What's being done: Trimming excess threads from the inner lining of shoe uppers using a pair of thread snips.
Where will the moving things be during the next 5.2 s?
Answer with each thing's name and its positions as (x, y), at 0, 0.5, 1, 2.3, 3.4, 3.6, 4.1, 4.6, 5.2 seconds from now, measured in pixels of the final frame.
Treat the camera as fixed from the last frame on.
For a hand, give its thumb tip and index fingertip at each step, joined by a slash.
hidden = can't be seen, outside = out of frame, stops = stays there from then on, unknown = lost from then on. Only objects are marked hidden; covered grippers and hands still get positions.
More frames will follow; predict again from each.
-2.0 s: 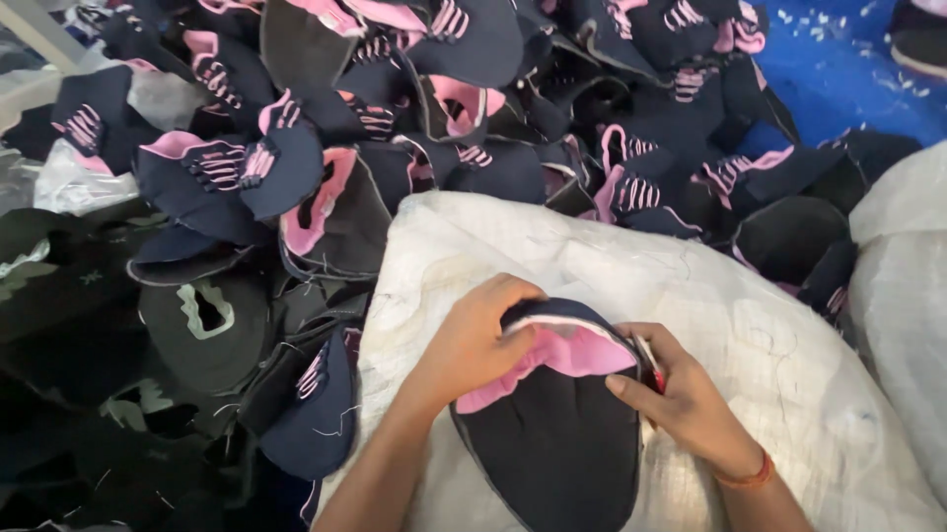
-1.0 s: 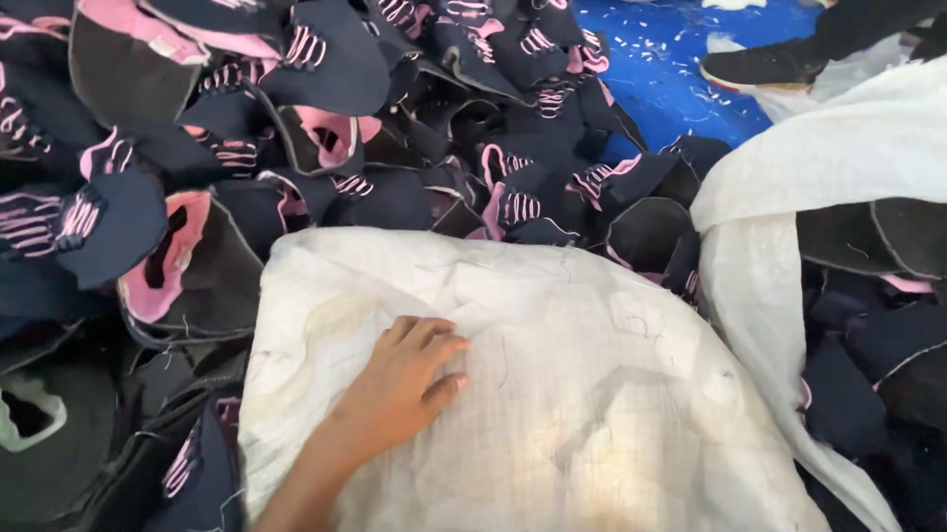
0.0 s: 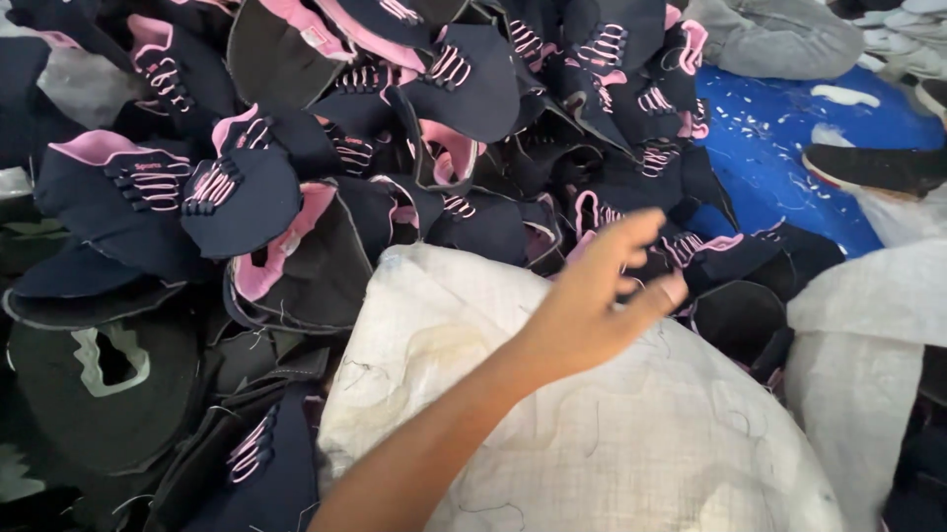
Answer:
navy shoe upper with pink lining: hidden (713, 470) (628, 492) (534, 416) (502, 395) (507, 401) (508, 409) stops
red-handled thread snips: hidden hidden (751, 471) (622, 399) (625, 431) (624, 436) (650, 465) (599, 439) (605, 443)
left hand: (675, 293)/(656, 217) (633, 394)/(657, 381) outside/(585, 492) (526, 447)/(529, 390) (572, 450)/(554, 424) (559, 439)/(550, 430) (539, 424)/(539, 422) (539, 431)/(545, 432) (547, 429)/(545, 428)

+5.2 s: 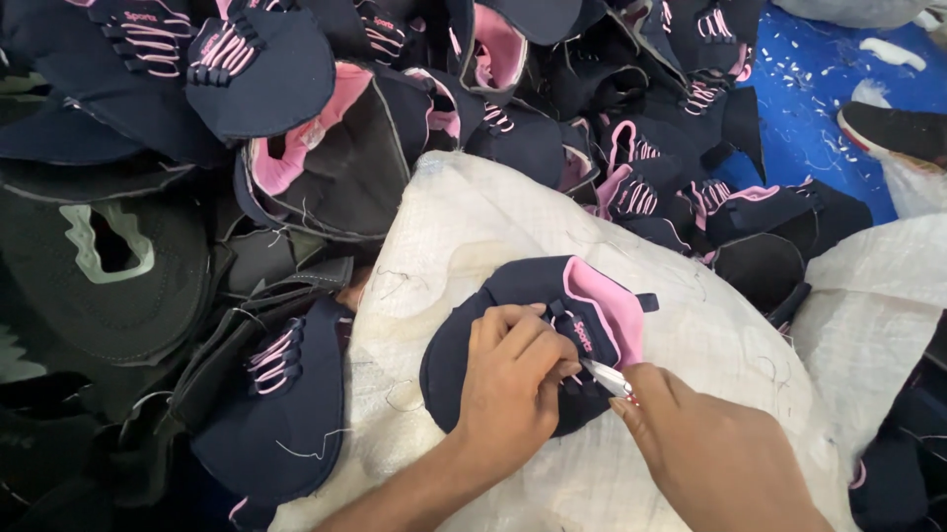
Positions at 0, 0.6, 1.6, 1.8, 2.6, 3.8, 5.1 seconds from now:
navy shoe upper with pink lining: (533, 343) (534, 362) (571, 385) stops
red-handled thread snips: (614, 383) (602, 329) (612, 407) (614, 387) (612, 380) (604, 370) (603, 383)
left hand: (567, 362)/(569, 360) (483, 307)/(474, 265) (596, 376)/(581, 324) (591, 379)/(579, 325) (594, 384)/(582, 320) (591, 386)/(580, 319) (582, 390)/(579, 313)
right hand: (619, 413)/(644, 380) (580, 340)/(614, 292) (588, 413)/(631, 376) (589, 398)/(630, 365) (586, 388)/(629, 356) (592, 381)/(620, 356) (587, 398)/(619, 374)

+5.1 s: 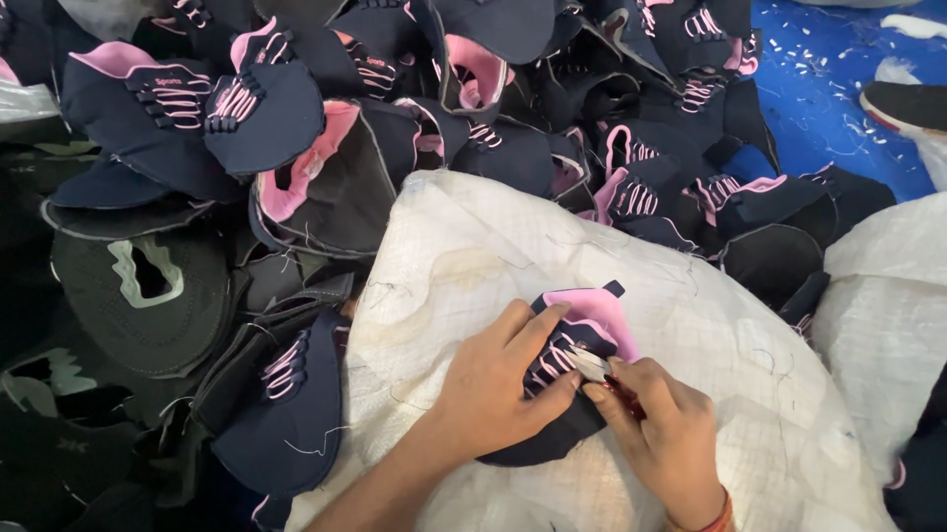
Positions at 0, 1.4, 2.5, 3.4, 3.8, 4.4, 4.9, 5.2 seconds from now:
navy shoe upper with pink lining: (562, 377) (563, 384) (498, 283) (560, 391) (576, 387) (565, 374) stops
red-handled thread snips: (604, 377) (635, 366) (730, 407) (675, 385) (710, 446) (522, 406) (504, 403) (502, 409)
left hand: (573, 381)/(566, 308) (561, 361)/(565, 338) (515, 413)/(553, 343) (474, 432)/(502, 403) (497, 417)/(481, 391) (457, 404)/(456, 401) (463, 424)/(461, 416) (465, 427)/(461, 421)
right hand: (589, 392)/(619, 367) (608, 364)/(648, 351) (690, 377)/(694, 367) (629, 369)/(642, 349) (668, 421)/(693, 397) (509, 430)/(533, 396) (497, 424)/(519, 397) (496, 424)/(518, 398)

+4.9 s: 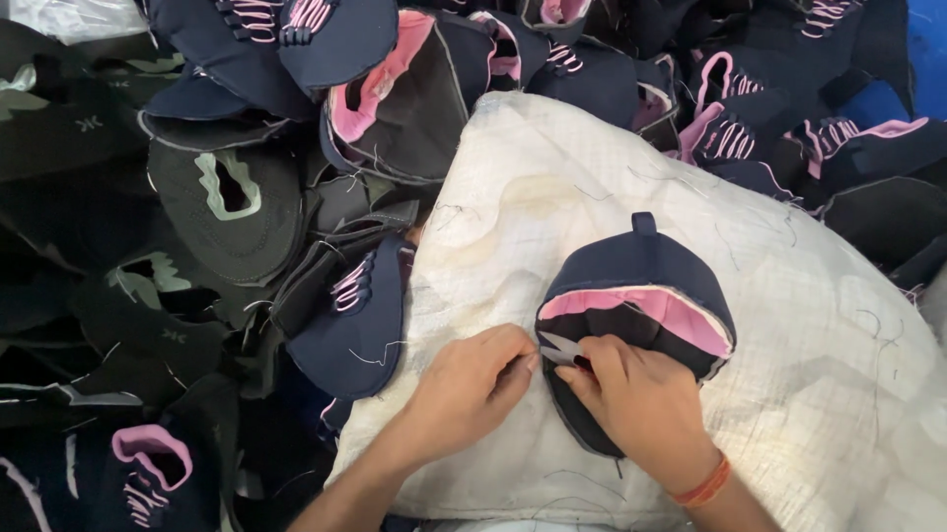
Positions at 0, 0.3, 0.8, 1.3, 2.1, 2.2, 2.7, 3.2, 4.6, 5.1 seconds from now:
navy shoe upper with pink lining: (633, 332) (634, 334) (630, 332) (635, 331) (612, 348) (608, 346) (615, 342) (601, 342) (574, 315) (578, 312)
red-handled thread snips: (571, 355) (569, 360) (563, 359) (613, 353) (663, 366) (659, 363) (648, 364) (615, 380) (584, 324) (590, 314)
left hand: (528, 369)/(527, 361) (530, 373)/(527, 366) (529, 378)/(525, 371) (462, 311)/(458, 300) (615, 332)/(613, 322) (605, 333)/(609, 322) (612, 336)/(632, 310) (592, 342)/(601, 342) (552, 305)/(558, 306) (534, 321)/(537, 330)
right hand: (562, 374)/(589, 350) (561, 375)/(587, 350) (560, 378)/(582, 355) (606, 366)/(620, 344) (639, 377)/(684, 362) (633, 374)/(683, 360) (634, 374)/(666, 351) (605, 386)/(644, 363) (578, 332)/(608, 314) (580, 332)/(610, 313)

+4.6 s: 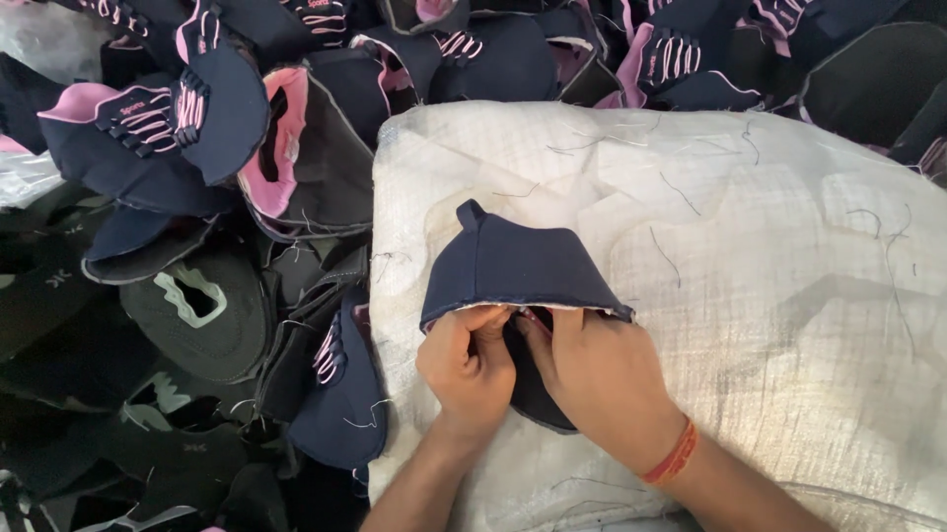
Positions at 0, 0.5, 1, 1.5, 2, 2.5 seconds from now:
navy shoe upper with pink lining: (525, 307) (533, 300) (556, 294) (546, 301) (556, 285) (602, 275)
red-handled thread snips: (533, 316) (539, 303) (593, 321) (669, 323) (721, 304) (755, 253)
left hand: (493, 306)/(495, 308) (458, 342)/(455, 356) (483, 227)/(478, 213) (532, 302)/(540, 271) (473, 299)/(480, 281) (503, 294)/(557, 271)
right hand: (529, 327)/(555, 299) (533, 324)/(560, 295) (588, 350)/(612, 313) (652, 351)/(674, 309) (720, 337)/(723, 287) (793, 247)/(748, 224)

